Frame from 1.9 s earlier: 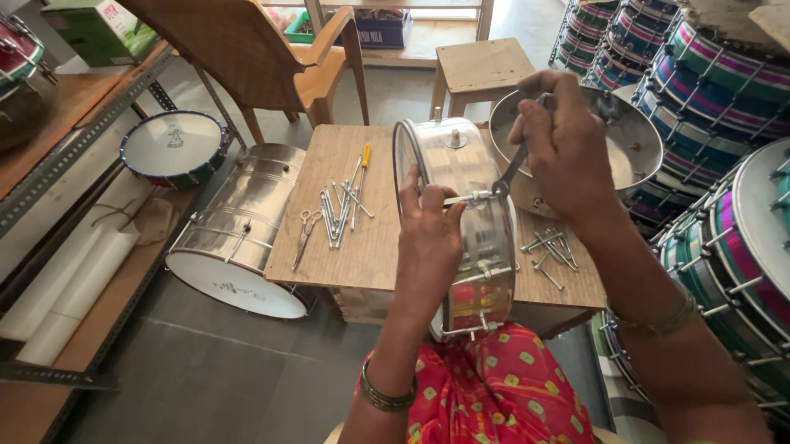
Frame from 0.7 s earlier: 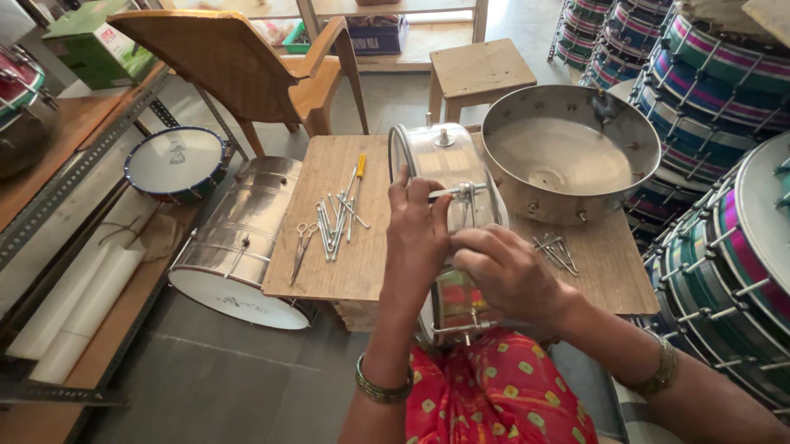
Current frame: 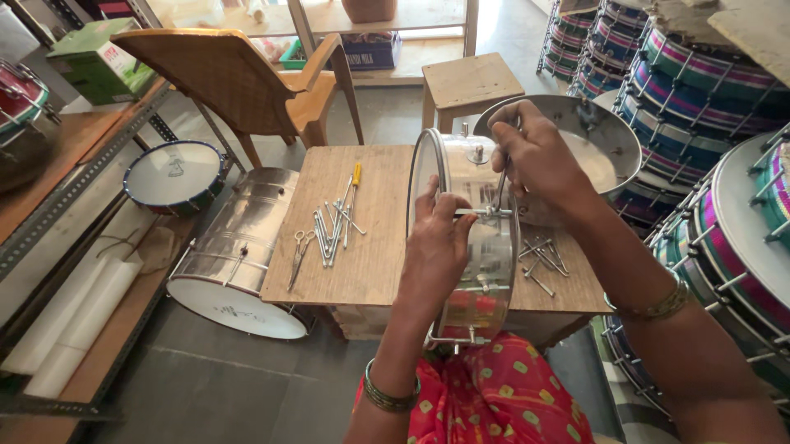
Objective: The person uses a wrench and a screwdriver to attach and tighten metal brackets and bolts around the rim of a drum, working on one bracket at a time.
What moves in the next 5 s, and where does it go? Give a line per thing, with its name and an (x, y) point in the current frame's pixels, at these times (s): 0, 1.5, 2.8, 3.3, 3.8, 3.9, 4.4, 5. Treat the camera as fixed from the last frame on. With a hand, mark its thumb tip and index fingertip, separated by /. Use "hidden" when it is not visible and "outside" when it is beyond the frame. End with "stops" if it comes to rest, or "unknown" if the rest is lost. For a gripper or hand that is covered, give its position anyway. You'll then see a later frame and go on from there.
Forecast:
shiny steel drum: (469, 241) (462, 230) (455, 232) stops
steel wrench: (505, 170) (481, 222) (482, 193) (482, 194) (482, 194) (482, 196) hidden hidden
metal hook bolt: (479, 212) (456, 195) (444, 189) stops
left hand: (472, 213)/(463, 202) (459, 200)/(425, 199) (449, 194)/(417, 194) (451, 194)/(419, 195) (449, 201)/(419, 197) (446, 204)/(420, 198) (442, 206)/(420, 192) (444, 205)/(419, 181)
right hand: (497, 122)/(495, 124) (469, 251)/(468, 242) (476, 203)/(486, 181) (478, 202)/(482, 180) (478, 199)/(487, 186) (478, 201)/(487, 183) (491, 247)/(478, 200) (481, 203)/(486, 177)

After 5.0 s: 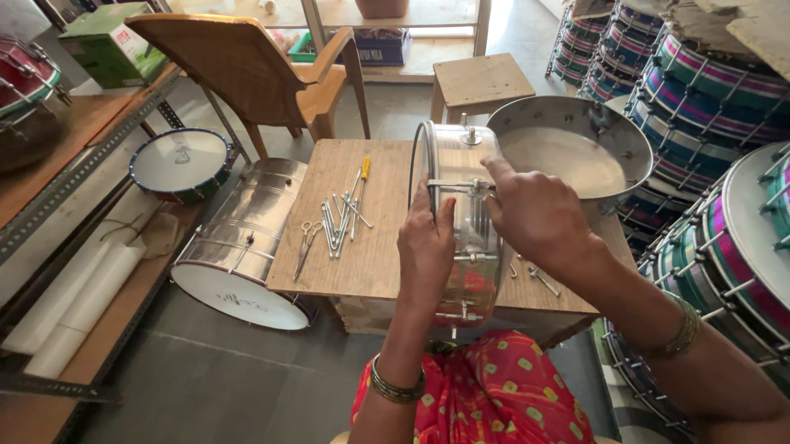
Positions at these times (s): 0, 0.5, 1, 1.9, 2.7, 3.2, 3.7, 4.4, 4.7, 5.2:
shiny steel drum: (460, 227) (462, 231) (463, 230) (465, 228) (465, 231) (468, 230) (470, 230) (476, 234) stops
metal hook bolt: (456, 184) (455, 188) (459, 188) (460, 186) (461, 186) (463, 186) (466, 186) (473, 191) stops
left hand: (450, 199)/(426, 175) (450, 199)/(426, 176) (449, 200)/(426, 175) (456, 199)/(430, 175) (453, 198)/(429, 173) (457, 200)/(432, 175) (456, 200)/(432, 174) (467, 204)/(440, 177) (466, 204)/(441, 178) (463, 204)/(438, 191)
right hand: (488, 199)/(493, 173) (491, 218)/(488, 187) (496, 234)/(493, 191) (490, 211)/(497, 183) (503, 239)/(498, 188) (498, 219)/(508, 177) (496, 208)/(510, 167) (505, 214)/(509, 182) (506, 213)/(513, 193) (511, 206)/(518, 192)

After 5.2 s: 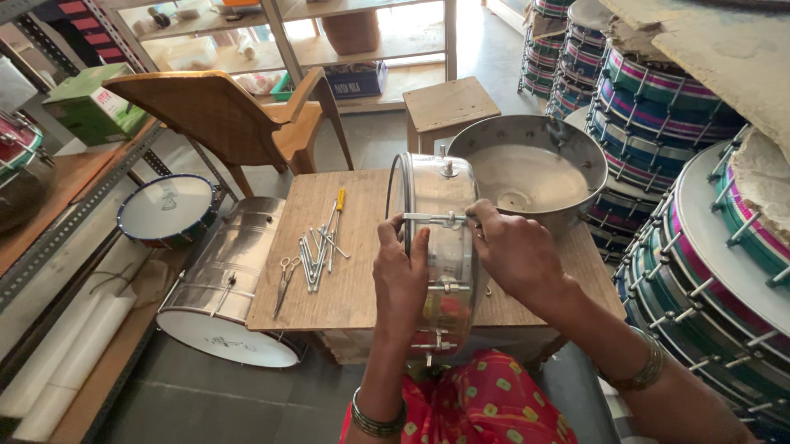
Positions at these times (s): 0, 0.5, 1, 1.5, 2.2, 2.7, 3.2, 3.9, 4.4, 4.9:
shiny steel drum: (439, 257) (436, 255) (432, 255) (424, 257) (445, 258) (436, 261) (423, 257) (419, 254) (411, 254) (410, 270)
steel wrench: hidden hidden hidden (500, 201) (436, 179) (591, 211) hidden hidden hidden hidden
metal hook bolt: (432, 217) (427, 216) (419, 215) (453, 204) (417, 191) (551, 223) (516, 271) (516, 264) stops
left hand: (423, 229)/(401, 219) (417, 229)/(395, 219) (408, 229)/(385, 213) (391, 231)/(382, 203) (430, 232)/(426, 204) (428, 292)/(405, 280) (415, 298)/(391, 286) (415, 292)/(387, 282) (413, 293)/(389, 290) (410, 289)/(385, 292)
right hand: (469, 227)/(475, 213) (461, 226)/(469, 211) (455, 225)/(464, 212) (481, 201)/(482, 190) (424, 174)/(413, 162) (562, 204)/(564, 197) (517, 250)/(525, 245) (504, 308)/(497, 308) (518, 312)/(514, 316) (515, 307)/(510, 311)

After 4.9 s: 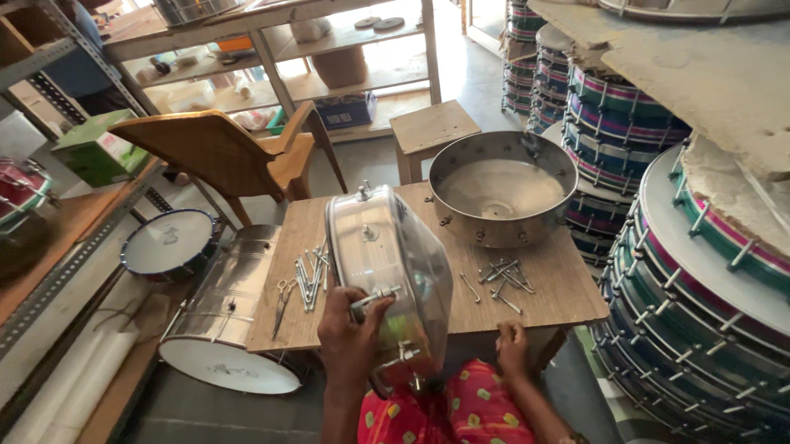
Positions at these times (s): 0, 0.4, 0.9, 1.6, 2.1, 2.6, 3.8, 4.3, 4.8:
shiny steel drum: (386, 281) (386, 275) (385, 267) (392, 270) (390, 273) (390, 271) (409, 268) (416, 265) (419, 264)
steel wrench: hidden hidden hidden (537, 303) (481, 245) (419, 216) (455, 233) (459, 214) (455, 239)
left hand: (387, 299)/(364, 302) (388, 279)/(362, 280) (392, 261)/(369, 259) (401, 252)/(385, 245) (390, 257)/(385, 248) (392, 261)/(391, 253) (416, 255)/(414, 245) (432, 253)/(428, 245) (433, 252)/(430, 243)
right hand: (501, 316)/(497, 321) (482, 321)/(478, 325) (491, 349)/(490, 350) (524, 274)/(535, 297) (476, 237)/(479, 219) (413, 199)/(406, 180) (455, 226)/(453, 214) (452, 188)/(449, 178) (452, 239)/(448, 223)

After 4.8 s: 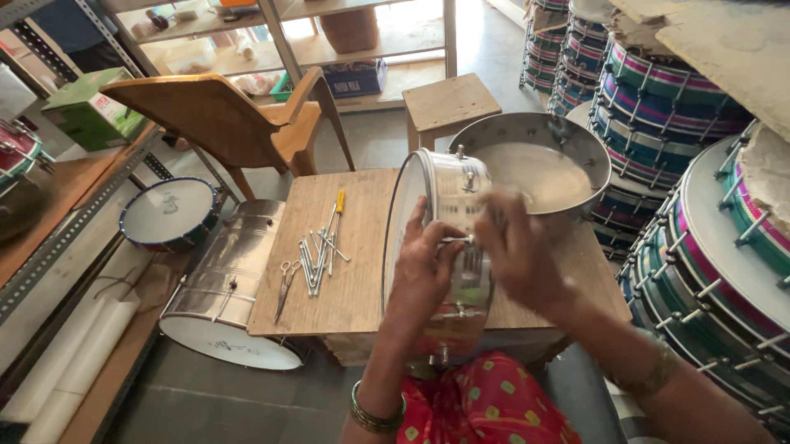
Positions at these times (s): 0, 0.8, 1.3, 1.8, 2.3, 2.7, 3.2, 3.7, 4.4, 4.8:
shiny steel drum: (442, 254) (438, 252) (429, 255) stops
steel wrench: (486, 229) (487, 197) (466, 205) (497, 213) (455, 194) (459, 204) (488, 213) (462, 216) (481, 207) (454, 227)
left hand: (459, 242)/(456, 232) (441, 240)/(440, 231) (440, 243)/(436, 235) (434, 238)/(431, 228) (437, 244)/(433, 235) (436, 242)/(433, 233) (434, 238)/(431, 229) (436, 238)/(431, 229) (419, 223)/(386, 214) (415, 226)/(389, 218)
right hand: (482, 229)/(480, 211) (481, 164)/(474, 155) (458, 184)/(455, 174) (502, 200)/(501, 187) (445, 161)/(437, 158) (456, 182)/(452, 174) (492, 204)/(489, 195) (456, 208)/(459, 198) (470, 212)/(464, 196) (451, 235)/(445, 217)

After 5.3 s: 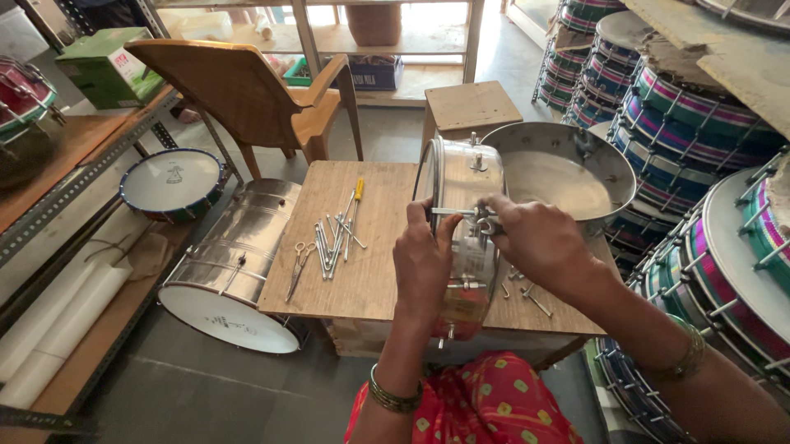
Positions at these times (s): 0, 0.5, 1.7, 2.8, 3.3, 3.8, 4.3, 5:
steel wrench: (491, 226) (484, 219) (481, 215) (485, 212) (483, 207) (478, 211) (477, 207) (482, 206)
right hand: (496, 229)/(491, 204) (490, 226)/(486, 208) (493, 223)/(492, 197) (494, 218)/(492, 199) (494, 210)/(495, 203) (489, 212)/(488, 200) stops

